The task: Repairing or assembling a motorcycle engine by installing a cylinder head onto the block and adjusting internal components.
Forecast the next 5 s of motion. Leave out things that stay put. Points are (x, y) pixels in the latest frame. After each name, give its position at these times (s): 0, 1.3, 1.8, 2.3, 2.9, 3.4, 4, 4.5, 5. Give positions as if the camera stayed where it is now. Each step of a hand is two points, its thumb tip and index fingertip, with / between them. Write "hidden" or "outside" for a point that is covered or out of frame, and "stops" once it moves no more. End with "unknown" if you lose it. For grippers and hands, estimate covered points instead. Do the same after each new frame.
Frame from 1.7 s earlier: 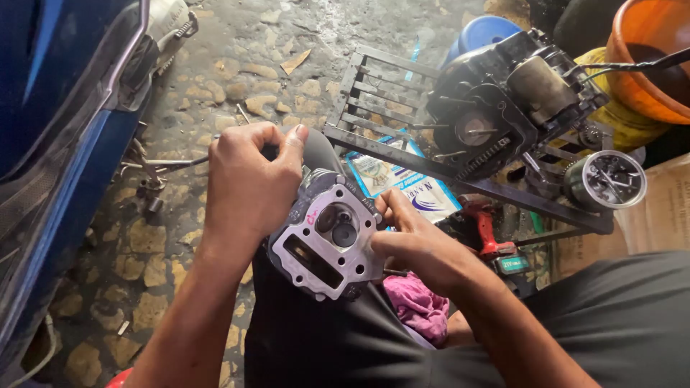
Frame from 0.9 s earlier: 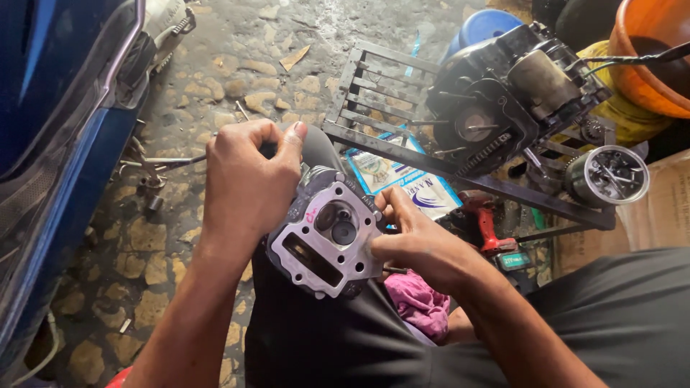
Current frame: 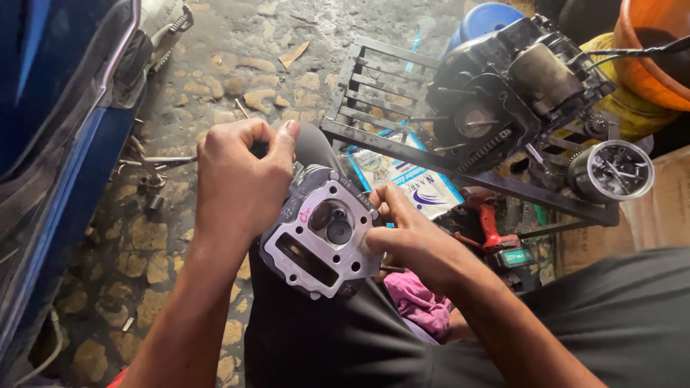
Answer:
motorcycle cylinder head: (321, 235) (289, 224) (296, 231) (306, 254) (302, 247) (307, 244) (300, 244) stops
metal scissors: hidden (388, 206) (416, 248) (439, 294) (378, 315) (444, 288) (398, 276) (400, 263) (425, 309)
left hand: (291, 124)/(273, 160) (247, 129)/(246, 160) (254, 128)/(250, 165) (274, 139)/(268, 169) (267, 135)/(263, 170) (270, 132)/(265, 167) (271, 132)/(265, 166) (273, 130)/(264, 166) (264, 128)/(261, 163)
right hand: (370, 243)/(367, 212) (399, 226)/(421, 215) (430, 270)/(429, 246) (491, 304)/(471, 288) (361, 322)/(369, 289) (458, 318)/(456, 269) (452, 295)/(403, 255) (447, 298)/(401, 265) (437, 341)/(420, 289)

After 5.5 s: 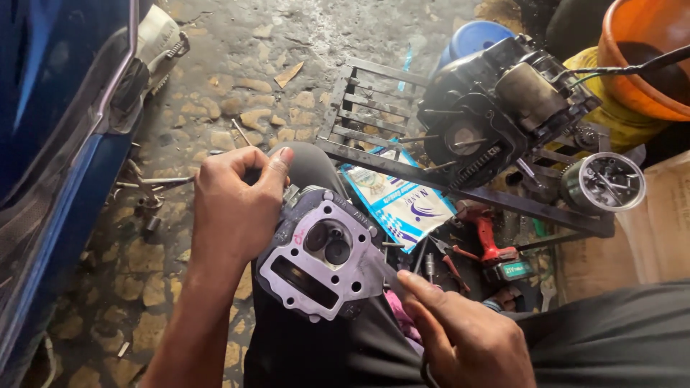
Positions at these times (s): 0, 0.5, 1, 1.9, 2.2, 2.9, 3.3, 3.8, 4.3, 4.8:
metal scissors: (398, 289) (385, 300) (384, 302) (381, 296) (383, 282) (379, 276) (383, 282) (382, 279) (373, 274) (375, 281)
right hand: (407, 309)/(408, 273) (398, 321)/(384, 285) (398, 318)/(384, 282) (385, 317)/(378, 282) (389, 303)/(385, 267) (389, 298)/(378, 262) (392, 306)/(386, 272) (391, 303)/(384, 269) (393, 311)/(379, 271) (411, 312)/(384, 276)

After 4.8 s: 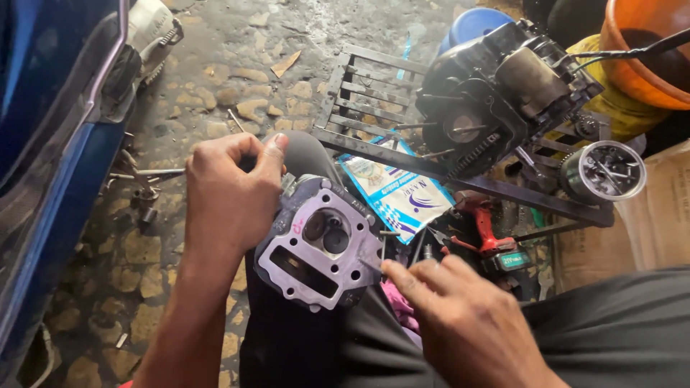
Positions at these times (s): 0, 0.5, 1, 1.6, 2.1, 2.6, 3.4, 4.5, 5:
motorcycle cylinder head: (319, 242) (315, 242) (314, 242) (316, 244) (311, 244) (313, 244) (315, 243) (306, 251) (314, 257)
metal scissors: (379, 271) (386, 254) (383, 245) (380, 264) (380, 255) (366, 250) (334, 228) hidden hidden
right hand: (416, 302)/(389, 266) (432, 296)/(397, 246) (435, 291)/(396, 239) (432, 307)/(391, 255) (428, 304)/(394, 252) (392, 281)/(375, 241) (374, 261)/(341, 220) (354, 255)/(303, 223) (441, 275)/(446, 263)

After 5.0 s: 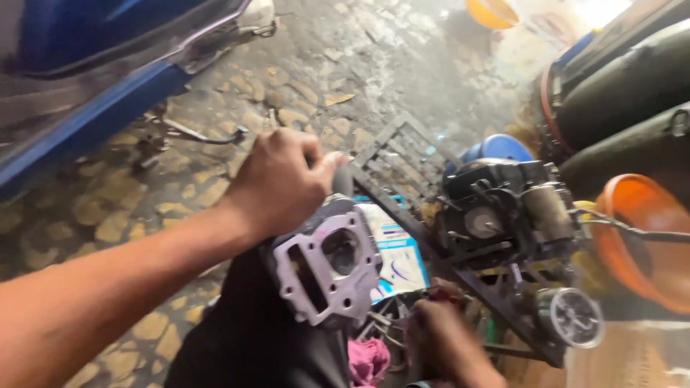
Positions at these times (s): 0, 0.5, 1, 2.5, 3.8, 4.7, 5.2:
motorcycle cylinder head: (326, 262) (333, 257) (333, 259) (320, 264) (383, 268) (395, 285) (406, 209)
pink rag: (368, 362) (367, 353) (402, 244) (354, 343) stops
left hand: (338, 156)/(319, 175) (338, 154)/(316, 175) (351, 154)/(327, 172) (278, 160)/(318, 179) (367, 281)/(366, 235) (388, 302)/(368, 228) (380, 239)/(395, 162)
right hand: (407, 334)/(417, 324) (380, 337)/(381, 330) (428, 264)/(430, 225) (301, 324)/(378, 235) outside/(413, 342) outside (437, 372)/(443, 358)

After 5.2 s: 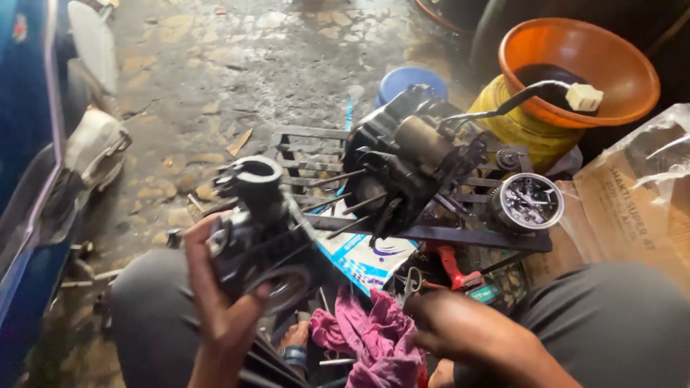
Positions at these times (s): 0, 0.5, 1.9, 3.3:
motorcycle cylinder head: (264, 248) (254, 236) (300, 215) (269, 187)
left hand: (259, 289)/(221, 221) (252, 263)/(210, 209) (308, 248)/(269, 182) (261, 221)/(225, 148)
right hand: (413, 342)/(416, 323) (408, 332)/(401, 305) (397, 324)/(393, 299) (481, 212)/(467, 194)

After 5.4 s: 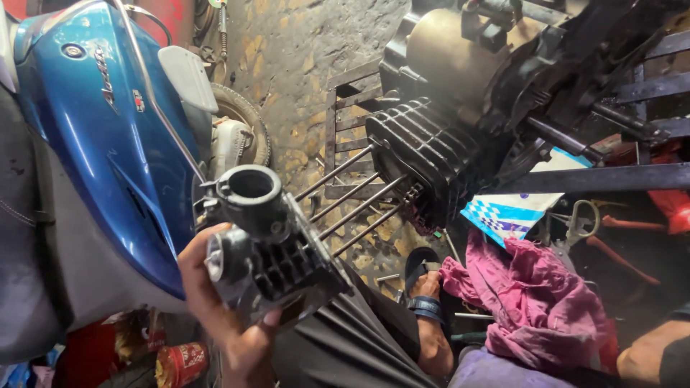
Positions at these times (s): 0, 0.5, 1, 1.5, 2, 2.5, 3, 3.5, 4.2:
motorcycle cylinder head: (272, 253) (282, 264) (328, 268) (318, 277) (323, 283) (339, 269) (334, 270) (330, 267) (338, 256)
left hand: (269, 311)/(221, 231) (291, 310)/(235, 228) (342, 304)/(276, 228) (335, 318)/(268, 241) (343, 327)/(277, 240) (339, 330)/(268, 247) (332, 333)/(270, 245) (333, 326)/(258, 246) (346, 295)/(252, 245)

